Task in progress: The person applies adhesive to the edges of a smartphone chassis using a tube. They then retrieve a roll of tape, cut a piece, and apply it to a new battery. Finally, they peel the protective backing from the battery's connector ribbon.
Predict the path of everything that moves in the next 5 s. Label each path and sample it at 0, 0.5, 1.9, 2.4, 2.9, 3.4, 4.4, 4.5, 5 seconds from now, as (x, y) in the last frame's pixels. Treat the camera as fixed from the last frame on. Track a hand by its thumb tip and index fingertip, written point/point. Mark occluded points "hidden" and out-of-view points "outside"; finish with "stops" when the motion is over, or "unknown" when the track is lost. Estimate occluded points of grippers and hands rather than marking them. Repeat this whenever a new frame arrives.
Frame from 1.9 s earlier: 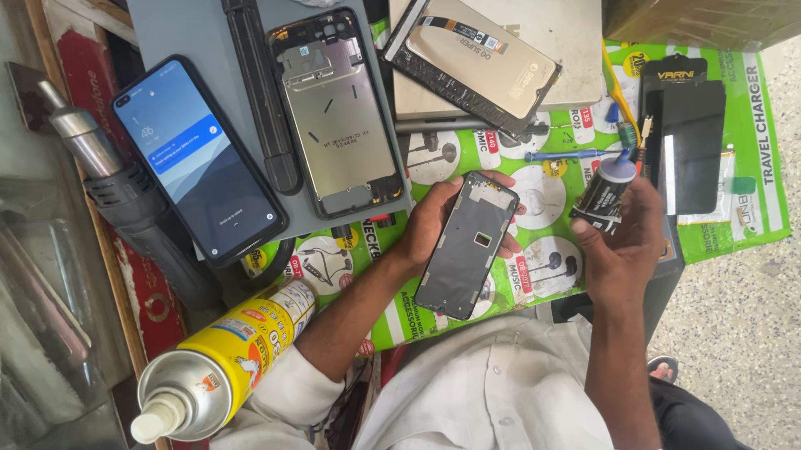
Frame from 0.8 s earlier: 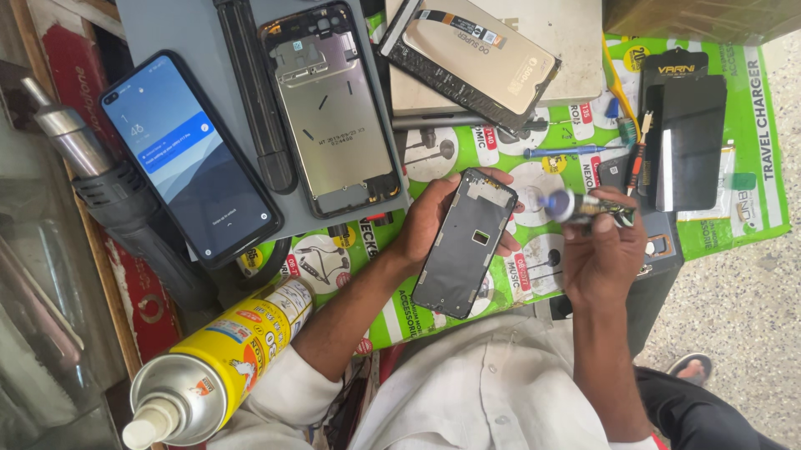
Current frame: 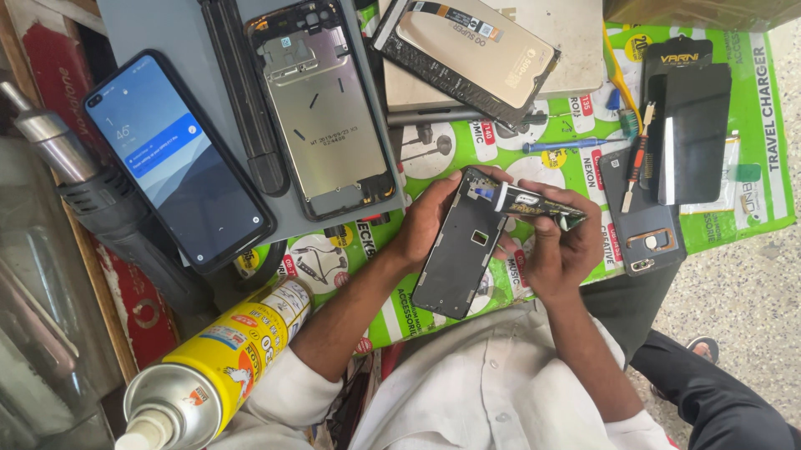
black glue tube with blue nozzle: (532, 204) (534, 197) (519, 206) (518, 210) (518, 209) (511, 220) (507, 224) stops
right hand: (543, 213)/(553, 191) (540, 203)/(552, 184) (528, 210)/(544, 196) (526, 213)/(544, 201) (529, 216)/(546, 201) (519, 221)/(537, 209) (516, 228)/(534, 214) stops

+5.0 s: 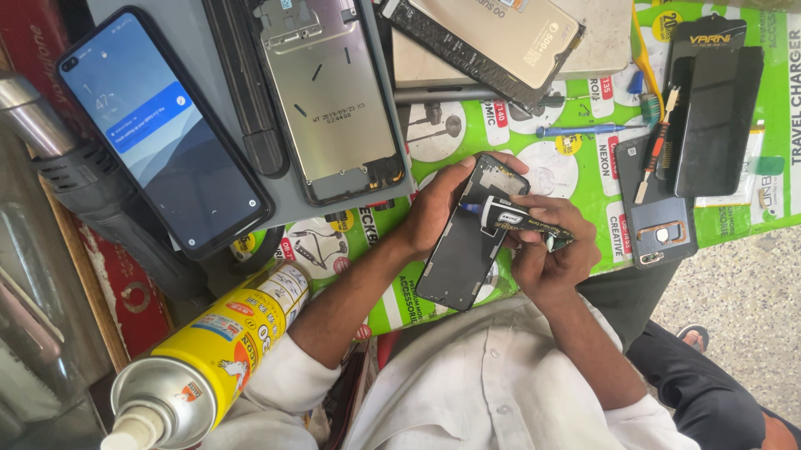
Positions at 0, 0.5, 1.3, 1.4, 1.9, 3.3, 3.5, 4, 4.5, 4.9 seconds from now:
black glue tube with blue nozzle: (518, 219) (512, 228) (508, 233) (511, 229) (521, 241) (502, 249) (502, 250) (501, 252) (495, 260) (491, 265)
right hand: (528, 221)/(546, 209) (519, 230)/(541, 216) (512, 237)/(534, 222) (520, 234)/(541, 217) (530, 249)/(550, 233) (505, 254)/(526, 239) (504, 257)/(525, 240) (503, 261)/(525, 243) (499, 264)/(521, 246) (497, 272)/(517, 252)

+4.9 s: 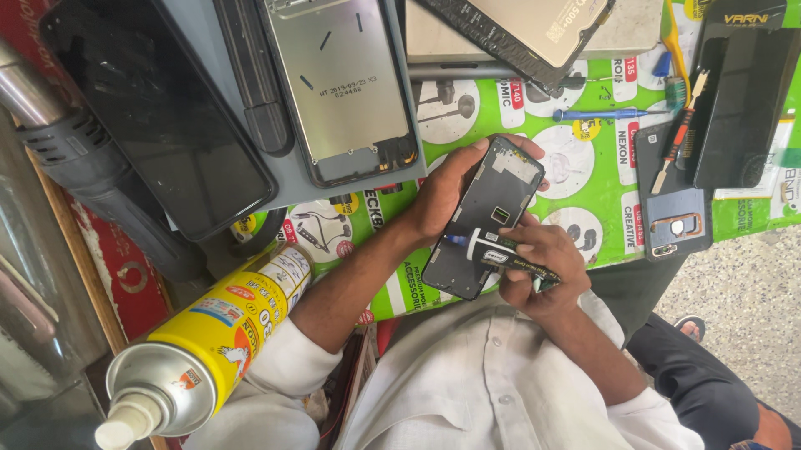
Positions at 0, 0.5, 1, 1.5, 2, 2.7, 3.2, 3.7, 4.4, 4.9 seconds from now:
black glue tube with blue nozzle: (503, 256) (504, 259) (500, 263) (496, 269) (496, 268) (494, 274) (490, 282) (491, 284) stops
right hand: (510, 264)/(532, 244) (510, 267)/(533, 246) (508, 271)/(528, 254) (500, 277)/(520, 261) (502, 273)/(523, 259) (497, 279)/(518, 265) (493, 281)/(512, 274) (494, 282)/(512, 272) (492, 286)/(510, 278) (488, 286)/(506, 277)

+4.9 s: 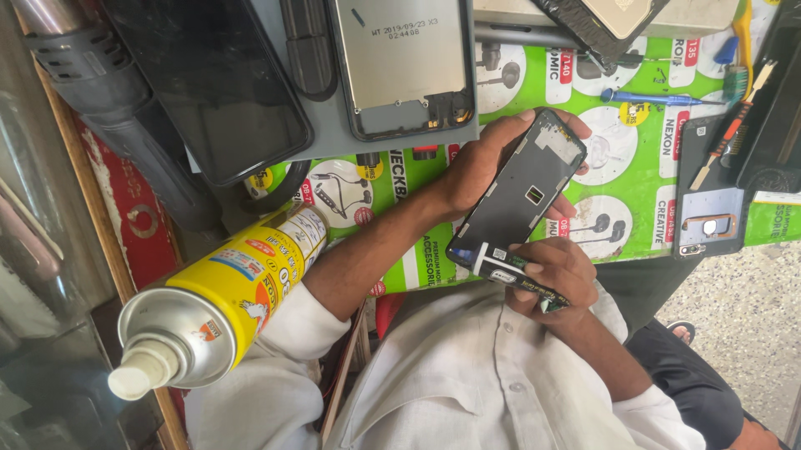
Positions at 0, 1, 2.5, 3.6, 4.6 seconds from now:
dark grey phone screen panel: (517, 195) (560, 170) (573, 177) (542, 180) (530, 177)
black glue tube with blue nozzle: (512, 275) (702, 171) (761, 123) (627, 178) (576, 172)
left hand: (527, 112)/(582, 135) (532, 182)/(536, 83) (573, 209)/(593, 89) (484, 103)/(556, 115) (478, 111)/(546, 115)
right hand: (514, 273)/(533, 266) (707, 189)/(712, 178) (774, 137)/(797, 123) (637, 198)/(656, 169) (574, 178)/(611, 166)

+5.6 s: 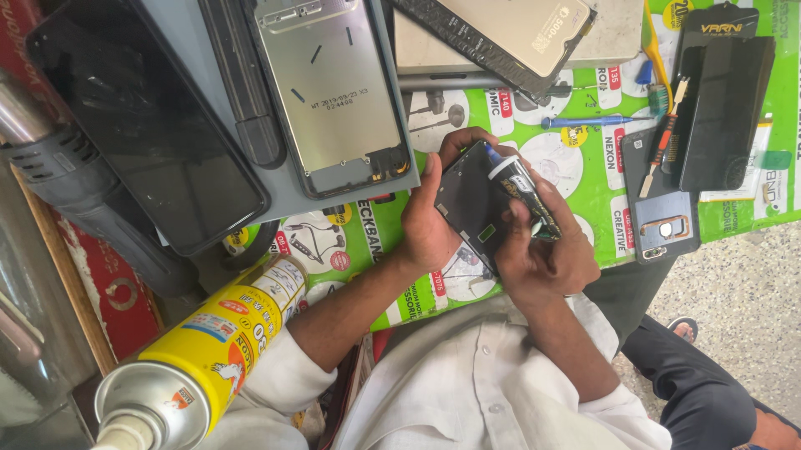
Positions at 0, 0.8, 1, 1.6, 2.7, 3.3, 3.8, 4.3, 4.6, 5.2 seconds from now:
black glue tube with blue nozzle: (522, 193) (521, 194) (525, 193) (527, 193) (527, 196) (523, 198) (531, 194) (528, 195) (523, 198) (564, 191)
right hand: (518, 199)/(550, 186) (518, 201)/(546, 188) (522, 199)/(546, 185) (528, 199)/(551, 186) (529, 200)/(549, 186) (525, 203)/(546, 187) (537, 197)/(555, 185) (533, 199)/(552, 187) (527, 201)/(547, 189) (575, 202)/(590, 184)

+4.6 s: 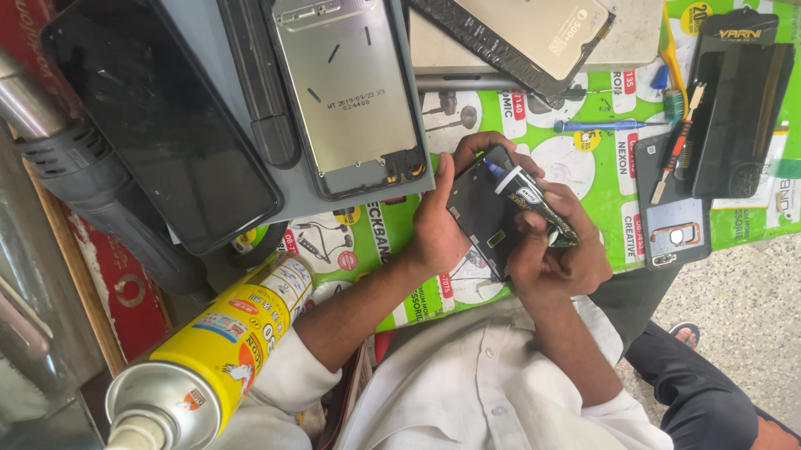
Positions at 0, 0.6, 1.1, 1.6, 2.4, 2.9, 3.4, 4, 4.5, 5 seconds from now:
dark grey phone screen panel: (492, 211) (497, 214) (496, 233) (499, 234) (500, 239) (497, 226) (531, 225) (546, 209) stops
black glue tube with blue nozzle: (532, 201) (574, 195) (728, 177) (687, 162) (627, 175) (616, 180) stops
left hand: (438, 151)/(505, 157) (433, 147)/(502, 152) (435, 139)/(527, 168) (436, 142)/(526, 171) (431, 144)/(527, 170) (413, 157)/(494, 145) (501, 258)/(467, 170) (545, 334)/(563, 273) (543, 314)/(554, 260) (543, 317)/(553, 261)
right hand: (538, 205)/(558, 193) (587, 207)/(603, 190) (767, 189)/(736, 177) (749, 194)/(704, 156) (668, 175)/(699, 164) (553, 272)/(621, 190) (513, 284)/(635, 205) outside (769, 124)/outside (747, 108)/(796, 59)

